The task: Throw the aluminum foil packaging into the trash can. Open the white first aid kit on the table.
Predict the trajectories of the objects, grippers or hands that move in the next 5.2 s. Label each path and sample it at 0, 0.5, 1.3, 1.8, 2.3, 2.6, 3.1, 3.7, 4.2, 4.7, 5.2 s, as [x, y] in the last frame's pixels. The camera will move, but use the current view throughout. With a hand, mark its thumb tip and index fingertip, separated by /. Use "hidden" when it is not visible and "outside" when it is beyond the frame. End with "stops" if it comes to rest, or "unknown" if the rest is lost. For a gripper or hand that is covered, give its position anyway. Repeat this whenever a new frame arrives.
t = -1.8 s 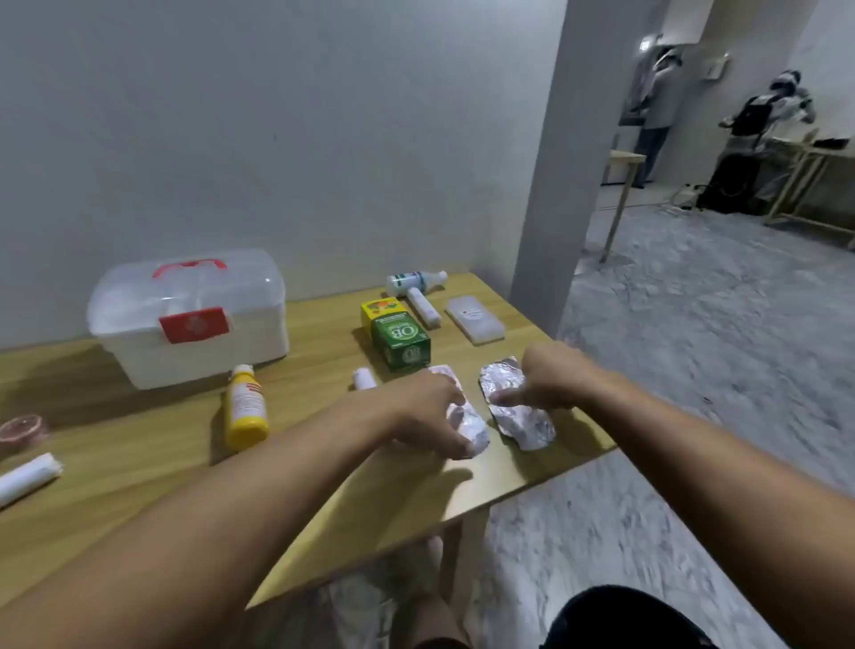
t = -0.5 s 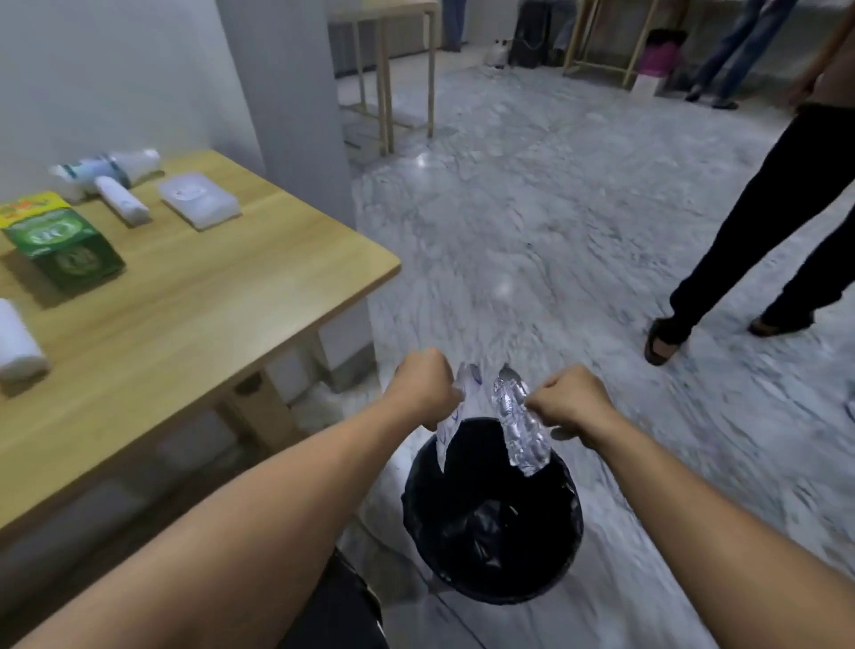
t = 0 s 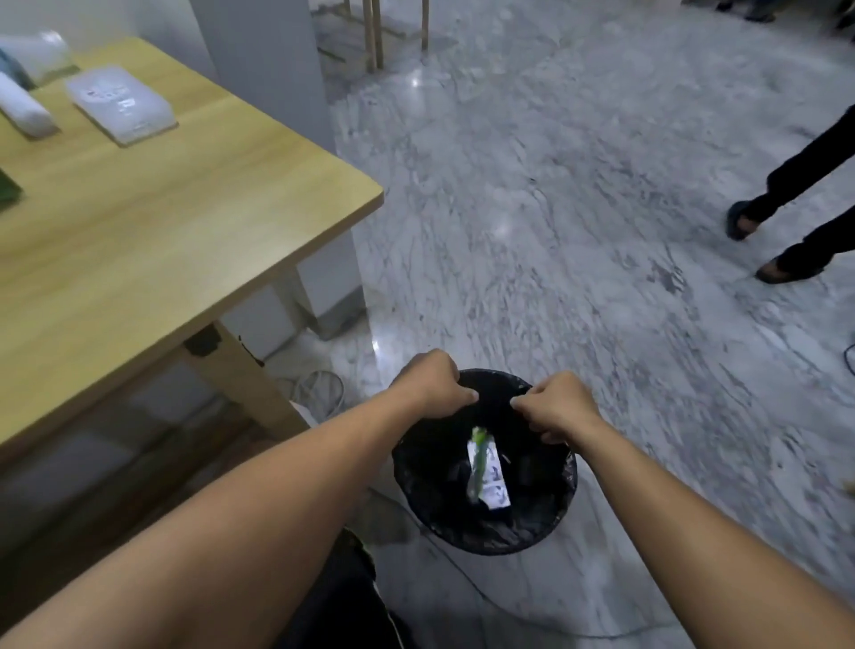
left hand: [476, 395]/[449, 397] [440, 308]/[407, 295] unknown
right hand: [515, 402]/[521, 417] [464, 294]/[474, 300] outside unknown

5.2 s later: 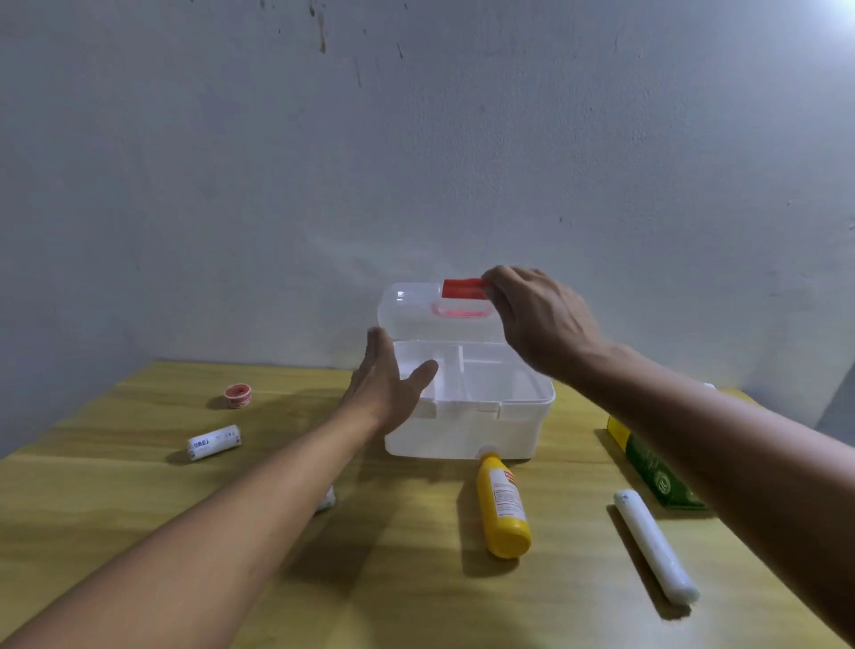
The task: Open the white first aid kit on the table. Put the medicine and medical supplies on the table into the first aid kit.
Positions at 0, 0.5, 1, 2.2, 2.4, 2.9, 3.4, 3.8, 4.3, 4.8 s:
white first aid kit with clear lid: [465, 377] [471, 358] stops
green and yellow medicine box: [655, 471] [655, 471] [655, 471] [499, 378] [489, 381] [483, 388] stops
flat translucent plastic case: [777, 462] [777, 462] [777, 462] [777, 462] [777, 462] [777, 462] [777, 462] [777, 462] [748, 445] [610, 353]
left hand: [437, 358]/[388, 316] [439, 373]/[403, 339] [476, 365]/[447, 333] [457, 362]/[435, 351] [453, 350]/[441, 343] [434, 371]/[393, 346] [474, 381]/[421, 336] [539, 408]/[534, 387] [527, 404]/[528, 383] [488, 377]/[485, 363]
right hand: [487, 282]/[486, 283] [488, 260]/[486, 236] [588, 363]/[594, 364] [501, 381]/[494, 353] [485, 394]/[486, 366] [498, 395]/[500, 373] [540, 342]/[525, 337] [696, 391]/[680, 390] [764, 475]/[773, 464] [634, 390]/[634, 343]

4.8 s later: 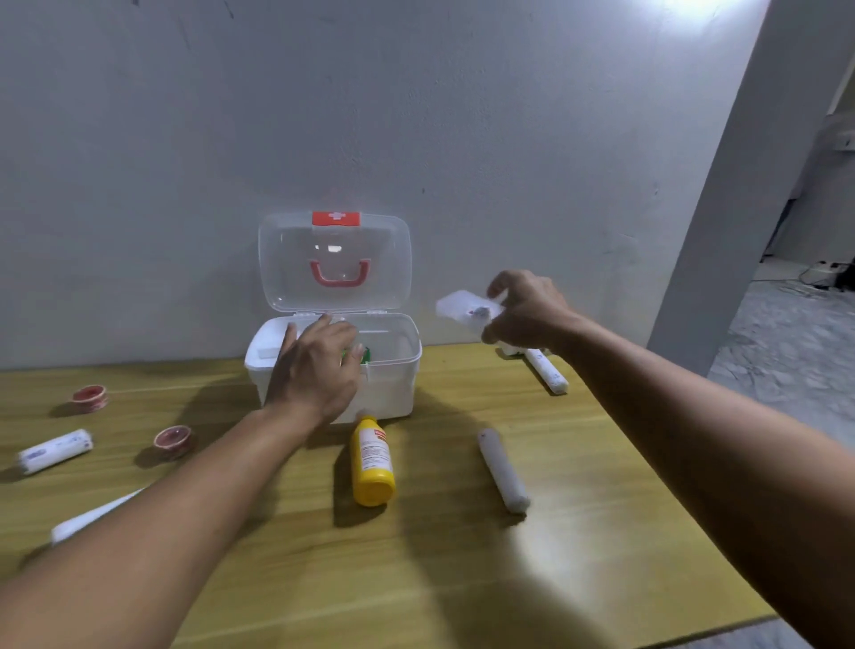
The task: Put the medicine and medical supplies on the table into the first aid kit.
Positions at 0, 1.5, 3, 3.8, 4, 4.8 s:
flat translucent plastic case: [470, 312] [357, 351] hidden hidden hidden hidden
yellow bottle: [373, 462] [373, 462] [357, 329] [358, 348] stops
left hand: [356, 344]/[356, 332] [323, 347]/[290, 336] [327, 361]/[315, 364] [346, 369]/[350, 350] [397, 389]/[400, 358] [405, 380]/[409, 351]
right hand: [485, 341]/[487, 300] [389, 320]/[377, 320] [349, 351]/[361, 320] [421, 321]/[420, 308] [480, 326]/[479, 324] [506, 358]/[500, 336]

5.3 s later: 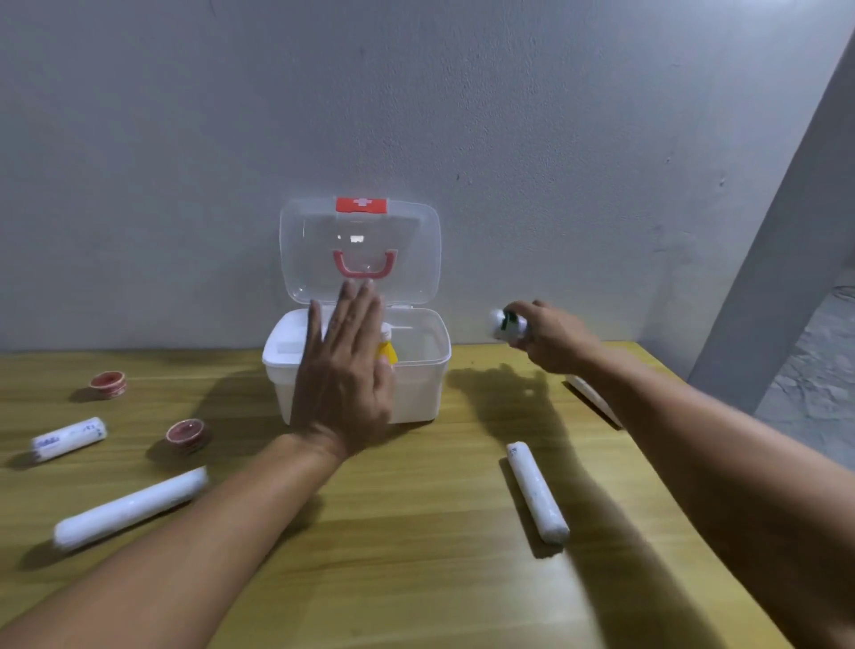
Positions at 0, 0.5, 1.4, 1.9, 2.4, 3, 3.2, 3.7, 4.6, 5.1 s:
white bottle with green and blue label: [509, 324] [425, 336] [419, 338] [419, 338] [419, 338] [419, 338] hidden hidden hidden hidden
white gauze roll: [537, 491] [537, 491] [537, 491] [537, 491] [539, 498] [443, 314] [415, 309] [411, 327] [404, 353] hidden
white gauze roll: [596, 400] [596, 400] [596, 400] [595, 473] [569, 520] [452, 311] [424, 300] [425, 325] [425, 354] hidden
left hand: [375, 359]/[373, 299] [347, 337]/[341, 359] [379, 354]/[349, 328] [394, 389]/[356, 328] [382, 396]/[348, 330] [378, 410]/[350, 335] [377, 417]/[349, 339] [371, 424]/[349, 334] [373, 427]/[350, 335] [242, 411]/[223, 367]
right hand: [512, 340]/[505, 313] [433, 340]/[422, 313] [522, 341]/[520, 334] [559, 419]/[567, 416] [500, 486]/[507, 421] [427, 298]/[461, 250] [403, 294]/[440, 254] [390, 336]/[421, 326] [405, 320]/[406, 318] [371, 329]/[409, 302]

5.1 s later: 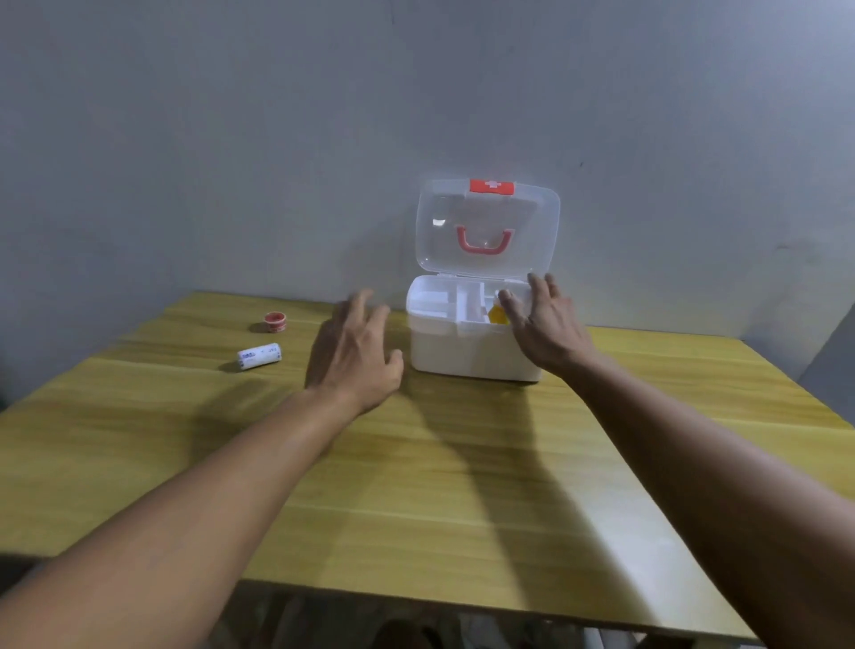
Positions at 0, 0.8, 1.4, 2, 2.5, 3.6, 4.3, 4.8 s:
long white gauze roll: [315, 401] [310, 390] [309, 319] [453, 283] [470, 302] stops
short bandage roll with blue print: [259, 356] [284, 329] [302, 310] hidden hidden [439, 291] stops
small red tape roll: [343, 364] [343, 364] [343, 364] [343, 364] [343, 364] [343, 364] [349, 357] [379, 302]
left hand: [400, 347]/[385, 311] [308, 406]/[306, 387] [302, 332]/[305, 323] [447, 291]/[442, 275] [471, 262]/[448, 282] [309, 332]/[288, 307] [368, 384]/[365, 351] [393, 323]/[395, 311]
right hand: [502, 293]/[531, 275] [496, 312]/[525, 280] stops

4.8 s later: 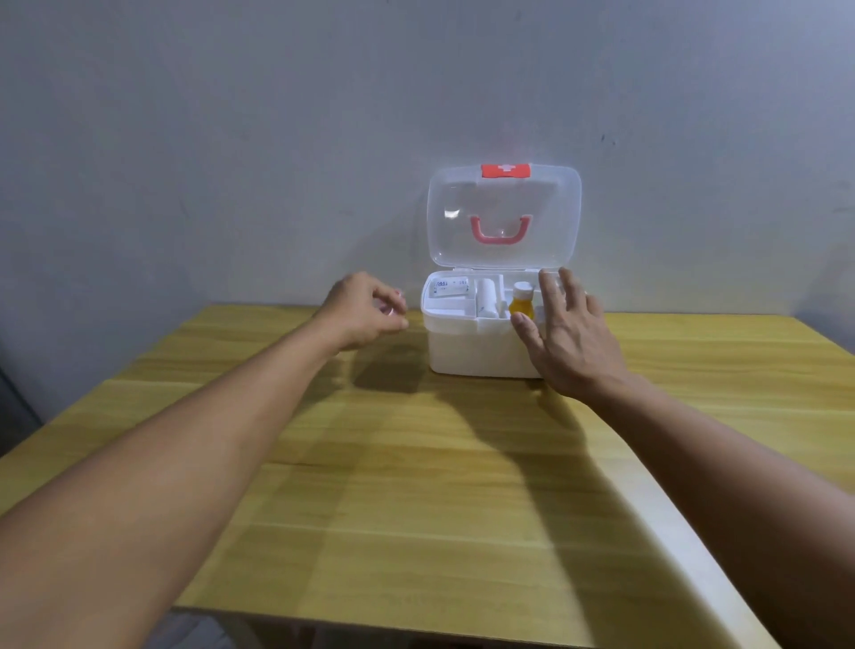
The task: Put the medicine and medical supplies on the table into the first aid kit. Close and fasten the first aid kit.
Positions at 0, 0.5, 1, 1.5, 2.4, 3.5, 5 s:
white first aid kit with clear lid: [500, 276] [500, 276] [500, 276] [500, 276] [500, 276] [505, 294] [503, 313]
small red tape roll: [389, 304] [454, 305] [468, 297] [472, 299] [463, 307] stops
left hand: [405, 325]/[407, 312] [461, 309]/[462, 305] [477, 310]/[470, 285] [482, 305]/[473, 294] [466, 309]/[463, 319] [494, 304]/[424, 263] [475, 336]/[468, 269]
right hand: [520, 311]/[546, 270] [518, 311]/[545, 270] [519, 313]/[546, 271] [519, 311]/[546, 269] [518, 313]/[544, 271] [512, 173]/[512, 168] [542, 333]/[544, 258]

